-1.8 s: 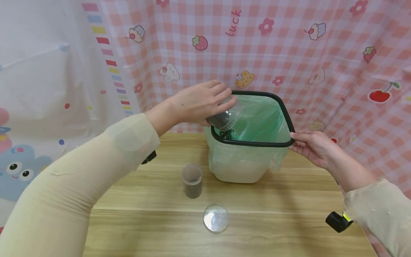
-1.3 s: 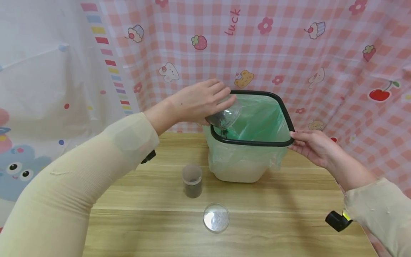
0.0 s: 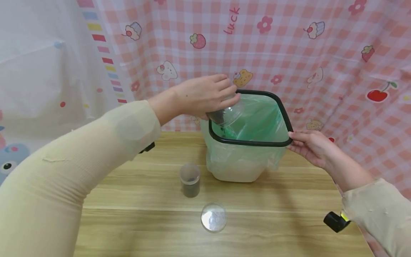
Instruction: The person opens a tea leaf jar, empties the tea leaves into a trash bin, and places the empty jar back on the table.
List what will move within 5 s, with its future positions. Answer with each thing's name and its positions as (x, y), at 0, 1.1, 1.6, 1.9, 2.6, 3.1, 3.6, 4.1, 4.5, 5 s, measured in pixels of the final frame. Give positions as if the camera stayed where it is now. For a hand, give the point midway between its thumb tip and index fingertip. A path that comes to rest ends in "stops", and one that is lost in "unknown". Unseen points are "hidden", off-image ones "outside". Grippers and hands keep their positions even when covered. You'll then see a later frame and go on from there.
left hand: (221, 110) (220, 110) (220, 112) (219, 112) (224, 110) (229, 106) (232, 107) (232, 115) (235, 112) (230, 114)

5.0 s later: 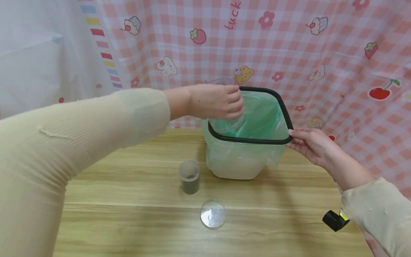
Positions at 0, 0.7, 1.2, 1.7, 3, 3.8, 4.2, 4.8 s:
wide clear plastic jar: (225, 109) (223, 113) (214, 108) (200, 102) (161, 150) (162, 158) stops
left hand: (230, 111) (220, 112) (212, 106) (196, 106) (163, 149) (163, 158) stops

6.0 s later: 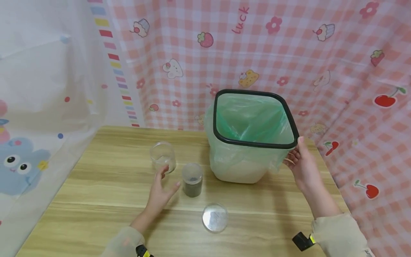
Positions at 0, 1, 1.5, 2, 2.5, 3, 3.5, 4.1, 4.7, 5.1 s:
lidded clear jar of tea leaves: (192, 180) (191, 180) (193, 178) (193, 182) (191, 183) (194, 187) (195, 190) (198, 191) (197, 198) (191, 210)
left hand: (175, 172) (192, 177) (193, 177) (192, 179) (190, 182) (193, 185) (199, 188) (203, 189) (204, 196) (198, 203)
right hand: (290, 141) (221, 176) (196, 171) (194, 173) (195, 173) (192, 172) (191, 176) (194, 177) (193, 180) (191, 187)

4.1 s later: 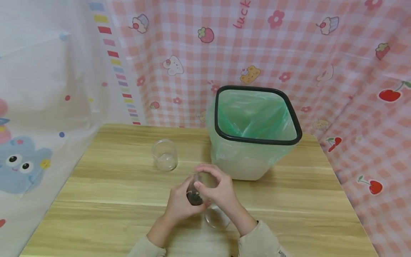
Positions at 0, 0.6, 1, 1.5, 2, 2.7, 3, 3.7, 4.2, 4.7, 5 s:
lidded clear jar of tea leaves: (200, 189) (199, 196) (193, 207) (194, 183) (196, 179) (197, 186) (197, 187) (190, 209) (192, 193) (195, 188) (195, 190)
left hand: (205, 187) (206, 194) (200, 201) (198, 181) (194, 178) (196, 183) (197, 184) (195, 207) (197, 192) (194, 187) (195, 189)
right hand: (195, 175) (195, 178) (193, 185) (203, 164) (204, 167) (198, 174) (198, 176) (195, 191) (199, 176) (200, 174) (199, 177)

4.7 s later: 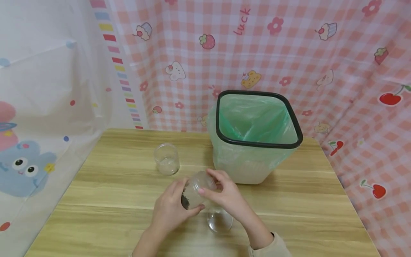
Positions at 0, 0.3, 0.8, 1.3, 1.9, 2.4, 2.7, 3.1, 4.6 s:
lidded clear jar of tea leaves: (196, 191) (197, 193) (195, 202) (191, 215) (194, 194) (195, 197) (194, 205) (189, 221) (191, 213)
left hand: (196, 191) (197, 192) (198, 201) (196, 213) (194, 195) (195, 197) (197, 205) (195, 220) (197, 210)
right hand: (202, 177) (201, 180) (198, 191) (198, 196) (203, 178) (200, 184) (200, 194) (202, 206) (199, 199)

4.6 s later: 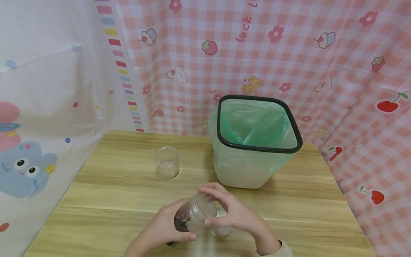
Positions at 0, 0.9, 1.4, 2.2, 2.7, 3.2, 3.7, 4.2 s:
lidded clear jar of tea leaves: (192, 216) (195, 200) (193, 206) (191, 215) (193, 200) (194, 205) (193, 206) (194, 200)
left hand: (197, 213) (193, 199) (195, 206) (195, 213) (192, 200) (194, 206) (193, 205) (191, 198)
right hand: (200, 201) (201, 185) (199, 193) (199, 198) (202, 186) (199, 190) (201, 190) (202, 186)

